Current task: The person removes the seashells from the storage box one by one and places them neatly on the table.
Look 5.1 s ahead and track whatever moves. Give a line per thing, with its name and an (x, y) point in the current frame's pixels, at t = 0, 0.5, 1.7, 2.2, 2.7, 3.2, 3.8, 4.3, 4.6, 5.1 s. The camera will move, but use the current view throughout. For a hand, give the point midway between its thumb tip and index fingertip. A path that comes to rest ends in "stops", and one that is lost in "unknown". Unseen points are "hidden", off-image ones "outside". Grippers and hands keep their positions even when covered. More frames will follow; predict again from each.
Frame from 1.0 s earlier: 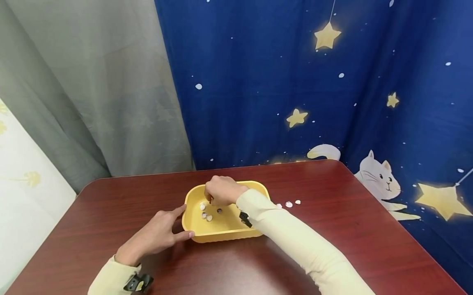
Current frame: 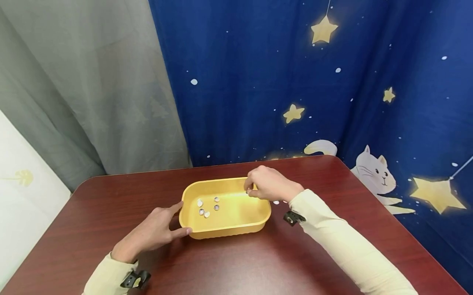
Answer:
small cream seashell: (247, 193) (270, 196) (280, 208) stops
right hand: (243, 193) (265, 196) (276, 210) (275, 209) (275, 210) (275, 210) (279, 197) (261, 186) (246, 184) (220, 190)

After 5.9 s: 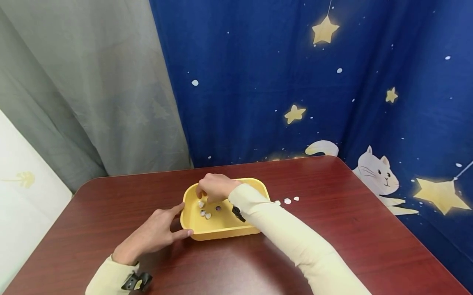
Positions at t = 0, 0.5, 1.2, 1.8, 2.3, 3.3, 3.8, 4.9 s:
white seashell: (201, 204) (200, 204) hidden hidden (229, 195) (286, 204) (293, 208) (293, 208)
right hand: (199, 202) (193, 206) (195, 207) (202, 201) (225, 197) (281, 207) (289, 209) (288, 209)

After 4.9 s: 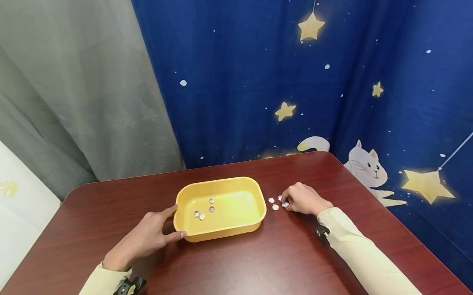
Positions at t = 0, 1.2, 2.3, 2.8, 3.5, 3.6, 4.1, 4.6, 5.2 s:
small purple-white seashell: (197, 214) (197, 214) (197, 214) hidden hidden hidden hidden hidden (224, 188)
right hand: (281, 206) (247, 184) (191, 215) (189, 216) (189, 216) (190, 216) (191, 214) (192, 213) (218, 193)

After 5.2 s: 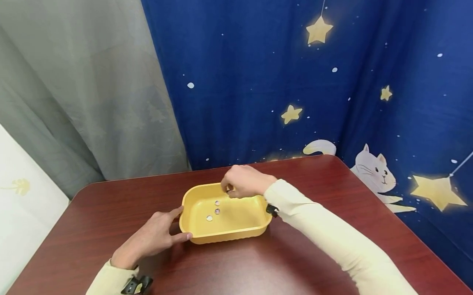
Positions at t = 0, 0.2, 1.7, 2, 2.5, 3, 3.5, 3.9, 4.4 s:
small purple-white seashell: (229, 190) (245, 188) (300, 204) stops
right hand: (223, 195) (240, 192) (295, 205) (295, 205) (295, 205) (296, 201) (276, 183) (241, 185) (216, 199)

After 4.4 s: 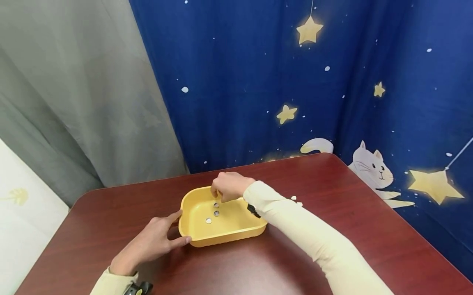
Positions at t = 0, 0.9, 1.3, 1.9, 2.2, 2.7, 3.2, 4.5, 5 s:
small pinkish seashell: (216, 205) hidden hidden (224, 194) (239, 191) (261, 192) (278, 201) (283, 218) (283, 217)
right hand: (214, 200) (209, 206) (211, 208) (221, 197) (233, 195) (254, 193) (272, 203) (279, 218) (280, 214)

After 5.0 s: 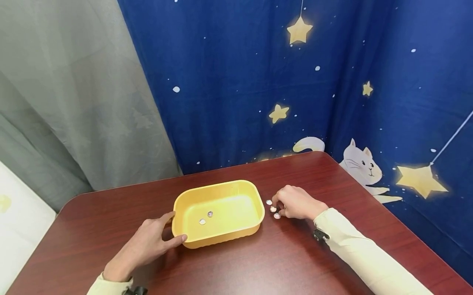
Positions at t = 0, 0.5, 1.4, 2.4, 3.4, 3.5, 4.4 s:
dark purple seashell: (210, 214) (210, 214) (210, 214) (210, 213) (212, 204) (214, 203) (250, 197)
right hand: (274, 212) (263, 196) (208, 207) (208, 216) (208, 208) (210, 206) (245, 199)

